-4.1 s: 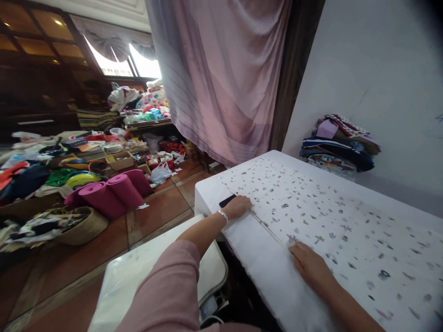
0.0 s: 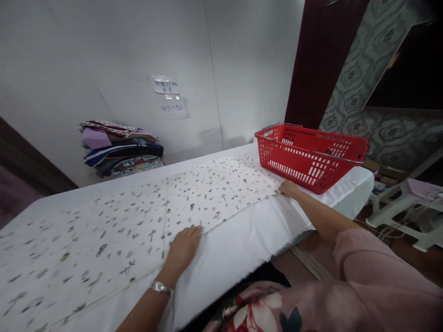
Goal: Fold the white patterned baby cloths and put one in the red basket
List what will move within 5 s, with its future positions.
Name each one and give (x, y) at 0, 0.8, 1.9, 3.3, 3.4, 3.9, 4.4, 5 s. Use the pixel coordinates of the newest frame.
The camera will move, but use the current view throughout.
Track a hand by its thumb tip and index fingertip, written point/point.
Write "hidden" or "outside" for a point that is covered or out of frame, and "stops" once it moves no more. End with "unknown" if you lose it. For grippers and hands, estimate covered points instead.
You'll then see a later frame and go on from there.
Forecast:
white patterned baby cloth: (163, 212) (168, 215) (168, 219) (218, 202) (217, 202) (206, 206) (203, 208) (194, 206)
left hand: (197, 237)/(202, 230) (215, 243)/(218, 237) (214, 238)/(217, 237) (204, 256)/(208, 248) (201, 258)/(204, 251) (184, 270)/(183, 265) (110, 304)/(122, 294) (100, 314)/(107, 311)
right hand: (276, 183)/(278, 183) (289, 189)/(287, 183) (270, 201)/(265, 201) (258, 224)/(246, 218) (250, 228)/(238, 224) (226, 247)/(220, 249) (200, 261)/(199, 261) (199, 268)/(197, 268)

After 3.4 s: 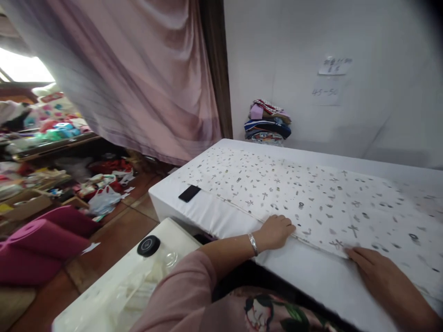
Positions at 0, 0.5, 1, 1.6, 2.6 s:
white patterned baby cloth: (332, 205) (319, 199) (314, 199) (306, 191) (319, 197)
left hand: (286, 233)/(291, 231) (272, 227)/(272, 223) (232, 203)/(236, 203) (229, 203)/(230, 205) (215, 195)/(216, 195)
right hand: (361, 268)/(347, 247) (315, 251)/(306, 244) (286, 234)/(282, 233) (282, 237)/(278, 235) (278, 235)/(272, 225)

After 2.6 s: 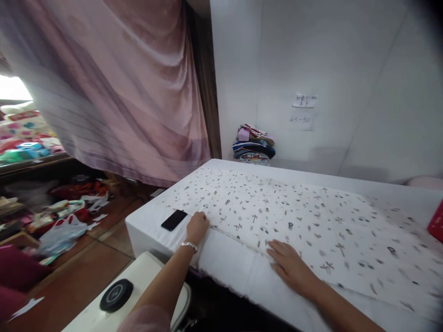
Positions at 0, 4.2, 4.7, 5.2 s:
white patterned baby cloth: (308, 217) (262, 203) (271, 205) (284, 209)
left hand: (204, 220)/(205, 220) (161, 204)/(159, 203) unknown

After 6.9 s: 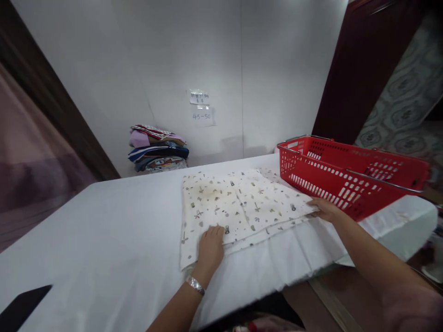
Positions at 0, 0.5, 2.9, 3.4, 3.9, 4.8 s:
white patterned baby cloth: (239, 207) (237, 203) (247, 212) (248, 211) (238, 207) (220, 147)
left hand: (216, 241)/(225, 230) (202, 241)/(210, 232) (198, 257)/(200, 250) (195, 262)/(187, 252) (154, 258)/(147, 244) (123, 108)/(122, 104)
right hand: (307, 206)/(307, 202) (309, 192)/(307, 195) unknown

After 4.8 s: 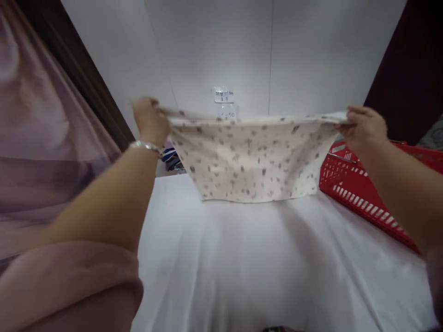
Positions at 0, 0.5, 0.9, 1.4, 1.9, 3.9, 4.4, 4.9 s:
white patterned baby cloth: (255, 155) (234, 176) (225, 201) (222, 217) (218, 217) (224, 235) (227, 243) (210, 150)
left hand: (157, 116)/(156, 111) (159, 183)/(162, 180) (147, 237)/(148, 236) (140, 257)/(140, 254) (279, 265)/(278, 246) outside (116, 307)/(129, 285) (136, 91)/(139, 94)
right hand: (342, 122)/(339, 118) (296, 180)/(294, 179) (289, 225)/(290, 225) (287, 250)/(289, 251) (285, 243)/(281, 241) (287, 209)/(290, 209) (342, 196)/(339, 192) (297, 99)/(289, 94)

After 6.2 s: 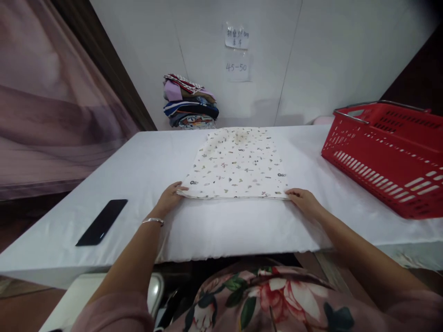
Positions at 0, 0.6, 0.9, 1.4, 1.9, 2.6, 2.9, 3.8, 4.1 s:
left hand: (182, 194)/(185, 189) (259, 199)/(260, 195) (261, 193)/(262, 194) (262, 194)/(263, 194) (261, 191)/(260, 195) (257, 194)/(263, 194) (262, 195)/(263, 195) stops
right hand: (290, 196)/(286, 194) (284, 195)/(279, 194) (298, 190)/(294, 190) (290, 195)/(293, 200) (294, 193)/(295, 199) (277, 195)/(273, 196) (276, 195)/(272, 195) (274, 196)/(270, 194) (272, 194)/(268, 194)

